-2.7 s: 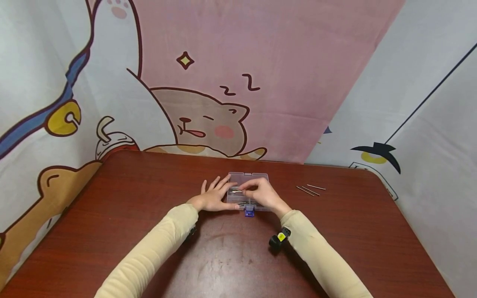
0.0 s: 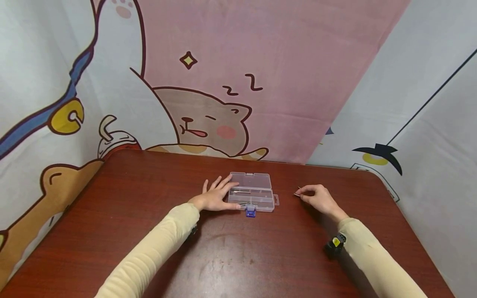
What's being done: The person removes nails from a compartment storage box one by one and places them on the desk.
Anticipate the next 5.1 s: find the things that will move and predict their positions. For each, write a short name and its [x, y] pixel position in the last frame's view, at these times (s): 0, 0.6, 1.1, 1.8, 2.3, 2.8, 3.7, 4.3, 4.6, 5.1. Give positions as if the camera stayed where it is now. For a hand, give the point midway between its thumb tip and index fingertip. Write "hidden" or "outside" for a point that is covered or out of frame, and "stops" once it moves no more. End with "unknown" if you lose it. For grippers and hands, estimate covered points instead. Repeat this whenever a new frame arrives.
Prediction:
silver metal nail: [299, 195] [307, 193] [308, 190] hidden hidden [311, 189] stops
right hand: [304, 196] [312, 194] [313, 190] [308, 188] [294, 188] [281, 189] [261, 192] [253, 196] [251, 196] [248, 197]

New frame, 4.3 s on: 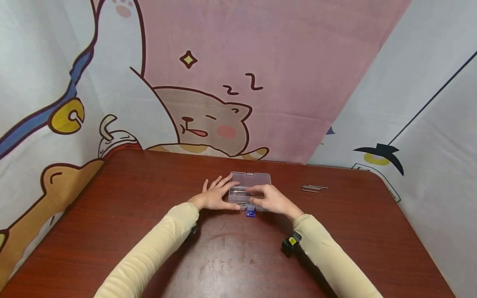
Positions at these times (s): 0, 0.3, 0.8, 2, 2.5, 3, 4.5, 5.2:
silver metal nail: [240, 191] [240, 191] [240, 191] [240, 193] [241, 195] [244, 196] [277, 191] [296, 192]
right hand: [253, 195] [251, 196] [249, 197] [246, 198] [247, 198] [248, 197] [282, 192] [299, 192]

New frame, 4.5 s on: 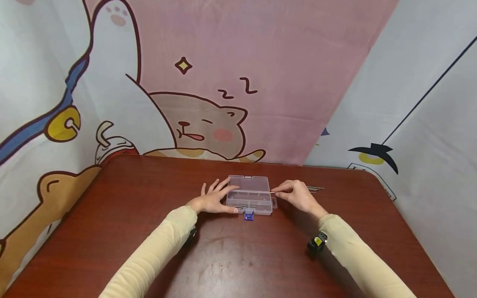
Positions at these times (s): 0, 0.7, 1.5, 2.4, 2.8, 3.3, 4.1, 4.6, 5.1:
silver metal nail: [274, 193] [293, 193] [306, 191] [310, 194] stops
right hand: [280, 193] [296, 193] [311, 191] [318, 192] [309, 193] [288, 196] [266, 196] [254, 200] [243, 204]

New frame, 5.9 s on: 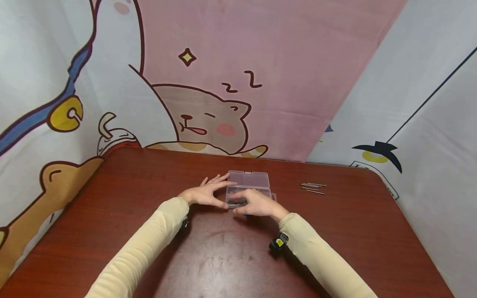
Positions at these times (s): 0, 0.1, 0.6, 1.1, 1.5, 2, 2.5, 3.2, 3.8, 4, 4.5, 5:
silver metal nail: [238, 203] [238, 203] [238, 203] hidden hidden hidden hidden hidden [235, 204] [235, 203] [235, 196] [245, 194]
right hand: [235, 205] [235, 207] [235, 207] [235, 206] [236, 204] [240, 203] [238, 206] [236, 208] [236, 206] [236, 205] [236, 198] [248, 195]

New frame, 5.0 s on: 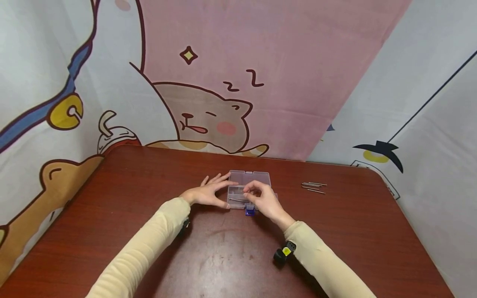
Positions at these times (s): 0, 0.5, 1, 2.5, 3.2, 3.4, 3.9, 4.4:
silver metal nail: [246, 194] [259, 194] [274, 194] [302, 191] [308, 191] [309, 191] hidden hidden
right hand: [249, 194] [262, 195] [276, 195] [306, 190] [314, 191] [315, 191] [311, 186] [290, 188]

